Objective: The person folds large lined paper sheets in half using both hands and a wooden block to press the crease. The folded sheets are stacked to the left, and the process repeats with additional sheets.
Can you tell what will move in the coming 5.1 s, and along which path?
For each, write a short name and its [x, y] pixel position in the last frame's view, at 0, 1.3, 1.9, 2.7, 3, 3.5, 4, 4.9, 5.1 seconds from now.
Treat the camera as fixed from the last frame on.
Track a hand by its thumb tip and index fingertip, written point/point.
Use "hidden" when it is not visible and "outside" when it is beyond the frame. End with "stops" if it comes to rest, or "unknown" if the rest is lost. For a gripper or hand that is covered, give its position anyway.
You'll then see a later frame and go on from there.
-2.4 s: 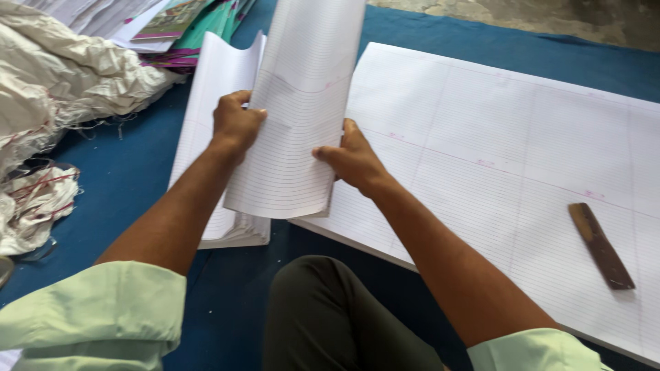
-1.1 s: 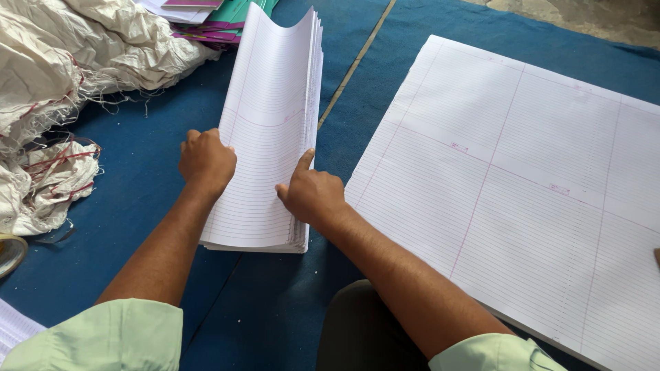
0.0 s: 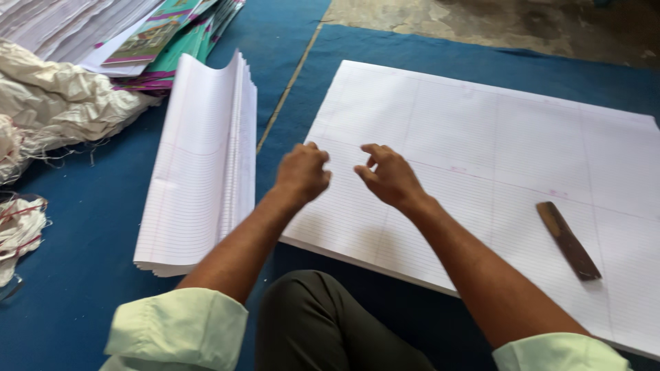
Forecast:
dark wooden block: [568, 240] [632, 268] outside outside stops
bunch of large lined paper sheets: [493, 180] [493, 180] [493, 180] [493, 180] [484, 186] [486, 186] [489, 187] [490, 186] [473, 184]
left hand: [329, 173]/[325, 161] [612, 352]/[621, 310] outside outside outside outside outside [647, 212]/[625, 219] [634, 208]/[622, 216]
right hand: [357, 169]/[364, 149] [649, 280]/outside outside outside outside outside outside outside outside

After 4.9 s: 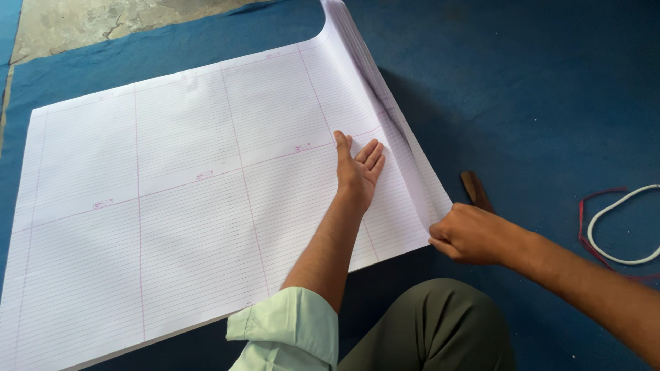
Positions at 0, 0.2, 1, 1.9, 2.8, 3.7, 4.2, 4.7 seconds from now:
left hand: [337, 136]/[348, 141] [333, 136]/[347, 139] [340, 127]/[354, 124] [369, 119]/[353, 117] [379, 123]/[369, 120] [374, 122]/[371, 115] [382, 127]/[372, 118] [377, 130]/[371, 120]

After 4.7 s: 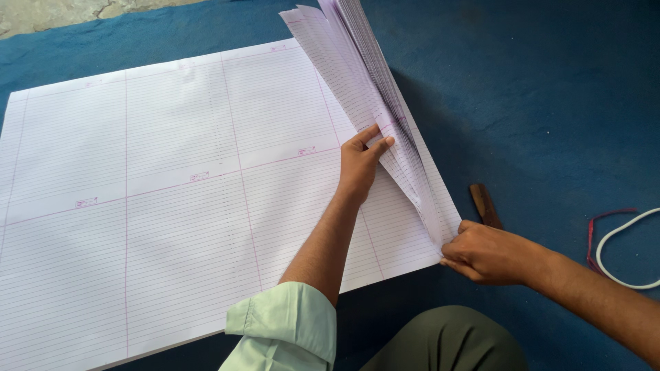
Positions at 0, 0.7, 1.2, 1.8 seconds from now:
left hand: [390, 139]/[383, 126] [388, 138]/[387, 122] [396, 134]/[385, 125] [388, 140]/[388, 142]

